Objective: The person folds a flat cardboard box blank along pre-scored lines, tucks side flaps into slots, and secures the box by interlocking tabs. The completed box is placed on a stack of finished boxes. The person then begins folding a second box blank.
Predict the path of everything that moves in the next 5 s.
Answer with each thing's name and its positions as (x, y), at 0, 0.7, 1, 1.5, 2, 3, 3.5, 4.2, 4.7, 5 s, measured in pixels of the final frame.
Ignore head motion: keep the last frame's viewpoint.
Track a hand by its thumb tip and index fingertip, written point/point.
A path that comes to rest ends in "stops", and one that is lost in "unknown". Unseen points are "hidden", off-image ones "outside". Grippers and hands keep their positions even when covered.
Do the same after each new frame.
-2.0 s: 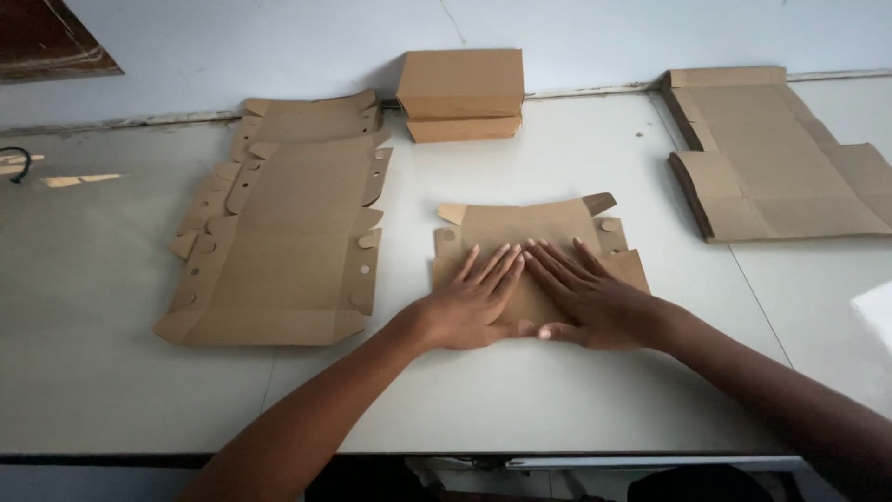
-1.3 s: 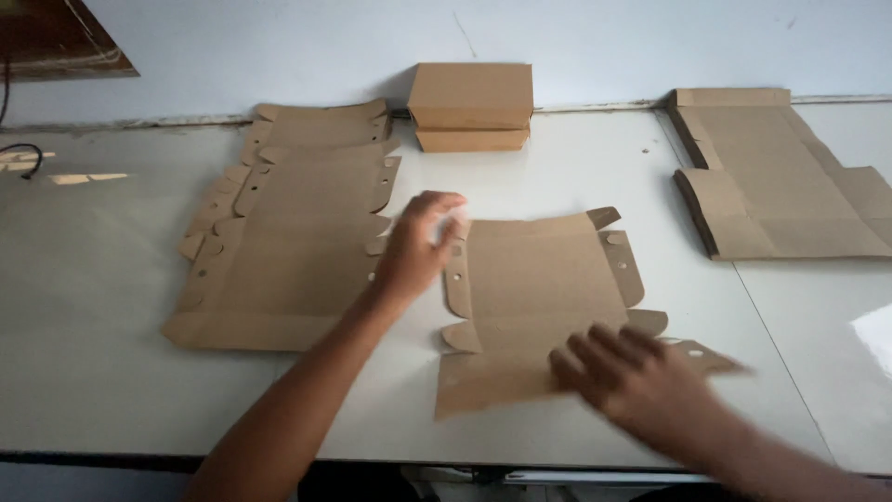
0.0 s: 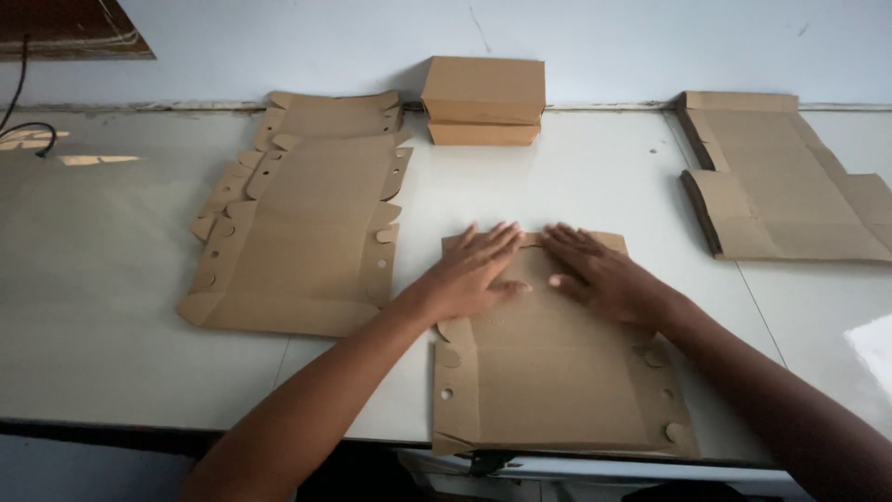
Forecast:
brown cardboard box blank: (555, 344) (543, 345) (551, 347) (563, 320) (563, 318) (547, 313) (551, 325) (548, 333) (546, 333) (551, 299)
left hand: (531, 283)/(524, 239) (489, 248)/(484, 258) (498, 247)/(487, 231) (517, 225)/(512, 192) (533, 299)/(522, 280) (541, 347)/(541, 264) (550, 371)/(530, 270) (538, 392)/(532, 273) (502, 314)/(509, 278) (459, 212)/(491, 161)
right hand: (547, 278)/(537, 238) (589, 254)/(578, 245) (585, 245)/(586, 243) (622, 224)/(617, 213) (622, 272)/(616, 265) (554, 344)/(547, 266) (549, 336)/(548, 266) (525, 354)/(522, 265) (621, 315)/(583, 270) (641, 228)/(649, 185)

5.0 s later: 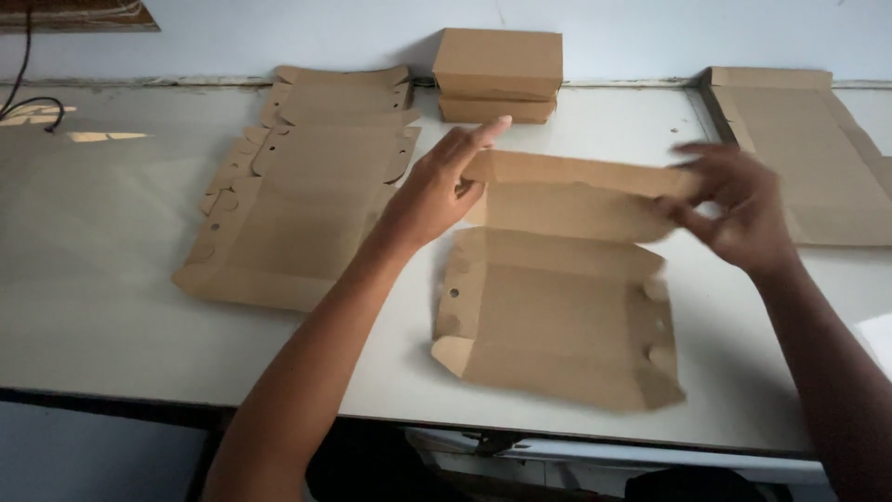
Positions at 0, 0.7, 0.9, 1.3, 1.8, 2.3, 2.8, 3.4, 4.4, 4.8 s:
brown cardboard box blank: (564, 276) (567, 313) (553, 308) (560, 280) (554, 277) (555, 264) (558, 270) (552, 253) (561, 272) (552, 273)
left hand: (472, 184)/(507, 131) (475, 186)/(466, 187) (465, 186)/(461, 150) (466, 328)/(514, 255) (442, 377)/(534, 299) (463, 353)/(491, 325) (447, 374)/(521, 341) (493, 343)/(456, 270) (488, 387)/(506, 369) (488, 381)/(487, 349)
right hand: (661, 205)/(672, 159) (608, 208)/(628, 129) (533, 351)/(502, 273) (549, 325)/(519, 257) (544, 318)/(515, 252) (547, 316)/(516, 254) (544, 316)/(516, 252) (534, 306)/(509, 246) (532, 347)/(504, 317) (526, 403)/(483, 372)

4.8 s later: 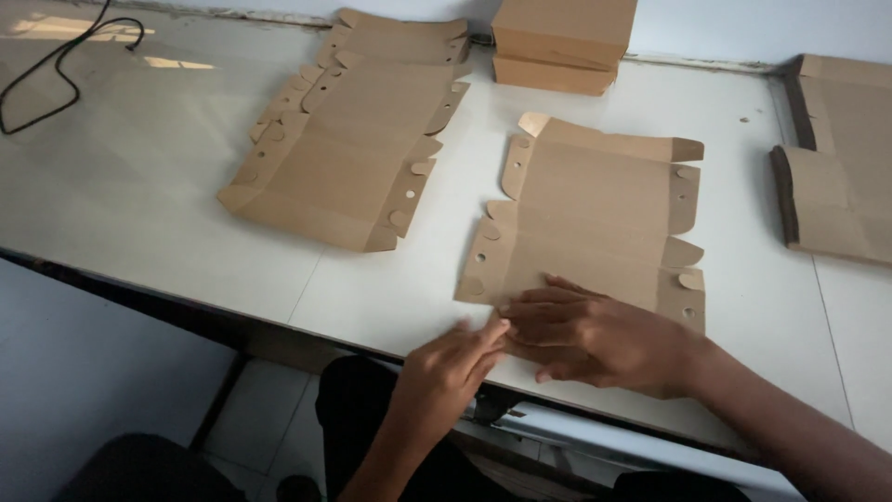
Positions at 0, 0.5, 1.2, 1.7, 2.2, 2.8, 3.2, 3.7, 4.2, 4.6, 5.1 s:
brown cardboard box blank: (588, 255) (589, 255) (595, 259) (604, 268) (603, 267) (609, 268) (603, 266) (599, 260) (607, 263) stops
left hand: (503, 354)/(507, 322) (486, 365)/(518, 348) (502, 316)/(488, 260) (537, 339)/(531, 299) (547, 369)/(534, 305) (546, 367)/(534, 305) (498, 245)/(479, 210) (527, 237)/(537, 222) (544, 209)/(548, 187) (546, 195)/(527, 131) (539, 170)/(539, 145)
right hand: (538, 380)/(499, 343) (537, 367)/(516, 354) (537, 374)/(517, 347) (559, 328)/(522, 275) (549, 310)/(526, 246) (555, 287)/(530, 248) (541, 290)/(524, 250) (542, 294)/(553, 253) (546, 283)/(527, 241) (551, 288)/(529, 242) (550, 297)/(524, 252)

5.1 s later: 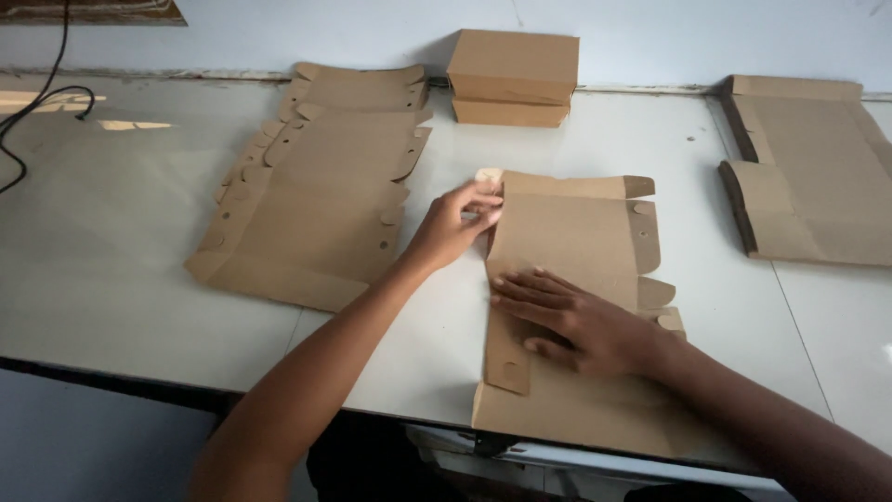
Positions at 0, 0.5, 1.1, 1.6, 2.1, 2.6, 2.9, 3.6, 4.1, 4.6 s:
brown cardboard box blank: (574, 307) (576, 311) (578, 315) (579, 315) (576, 311) (576, 314) (580, 315) (592, 317) (588, 320) (581, 329)
left hand: (500, 213)/(497, 187) (512, 245)/(517, 211) (518, 239)/(516, 205) (522, 220)/(525, 158) (520, 219)/(513, 188) (541, 213)/(520, 182) (541, 217)/(538, 180) (547, 219)/(532, 177) (605, 226)/(607, 192) (607, 237)/(604, 209)
right hand: (525, 344)/(494, 300) (529, 345)/(494, 303) (532, 351)/(497, 308) (531, 353)/(494, 310) (532, 353)/(491, 313) (532, 355)/(492, 313) (532, 358)/(492, 316) (632, 219)/(654, 181) (625, 223)/(611, 199) (603, 218)/(608, 196)

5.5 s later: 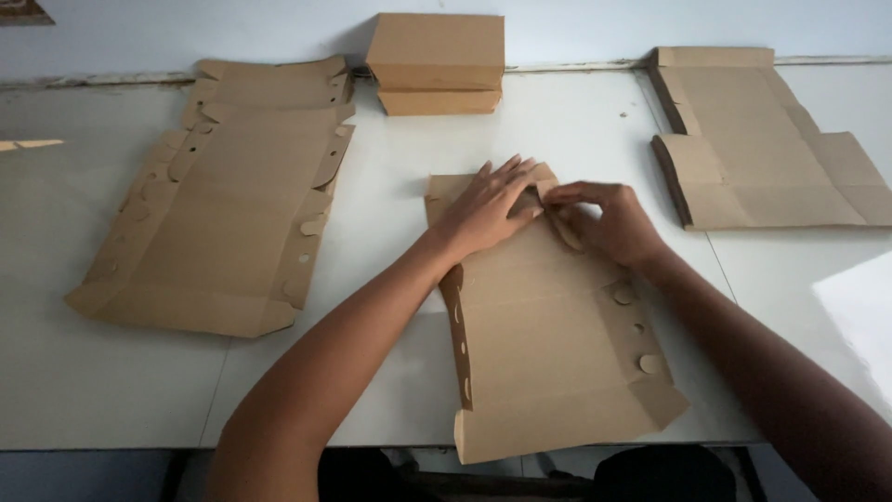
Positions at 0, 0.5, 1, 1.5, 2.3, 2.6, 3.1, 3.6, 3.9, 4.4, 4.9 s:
brown cardboard box blank: (537, 310) (537, 313) (534, 313) (530, 314) (524, 318) (522, 319) (509, 308) (499, 308) stops
left hand: (538, 212)/(542, 178) (548, 217)/(546, 195) (548, 219)/(545, 194) (565, 222)/(550, 192) (572, 277)/(553, 257) (561, 282)/(551, 242) (542, 266)/(533, 229) (546, 257)/(560, 228) (554, 280)/(565, 238) (553, 299)/(592, 228) (534, 301)/(555, 257)
right hand: (564, 210)/(545, 192) (560, 214)/(551, 185) (589, 286)/(576, 263) (587, 242)/(572, 242) (577, 263)/(619, 268) (583, 292)/(617, 284) (587, 264)/(593, 269) (565, 296)/(536, 262) (552, 297)/(590, 291) (573, 288)/(608, 295) (581, 350)/(600, 337)

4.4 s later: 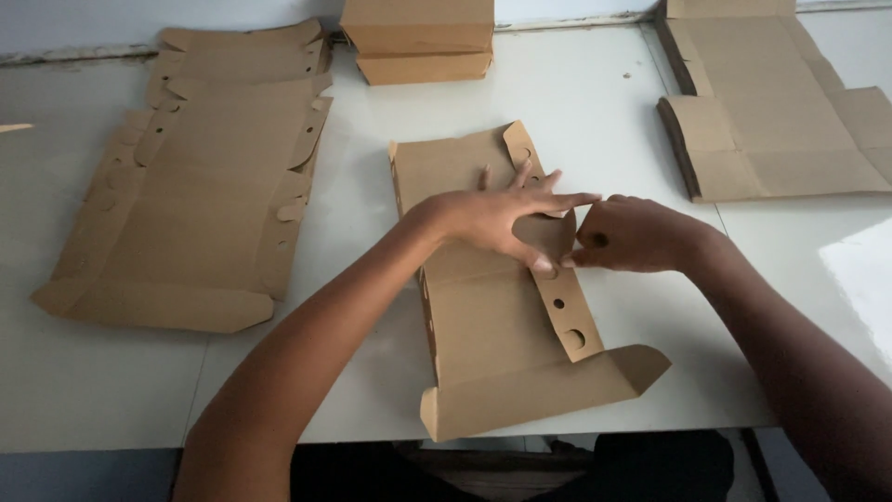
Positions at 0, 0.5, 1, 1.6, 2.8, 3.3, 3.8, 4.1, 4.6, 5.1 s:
brown cardboard box blank: (493, 282) (492, 284) (480, 270) (464, 255) (483, 266) (488, 259) (472, 236) (477, 222) (500, 168) (506, 154)
left hand: (554, 274)/(596, 197) (535, 276)/(556, 229) (515, 260)/(529, 228) (504, 246)/(517, 206) (395, 371)/(387, 332) (452, 397)/(439, 318) (428, 315)/(415, 326) (423, 296)/(418, 286) (435, 229)/(429, 213) (470, 232)/(471, 223)
right hand: (576, 261)/(613, 267) (585, 326)/(604, 312) (587, 334)/(617, 327) (561, 334)/(626, 310) (593, 375)/(635, 345) (589, 350)/(643, 335) (581, 320)/(597, 311) (463, 331)/(433, 285) (471, 244)/(453, 239) (499, 236)/(479, 226)

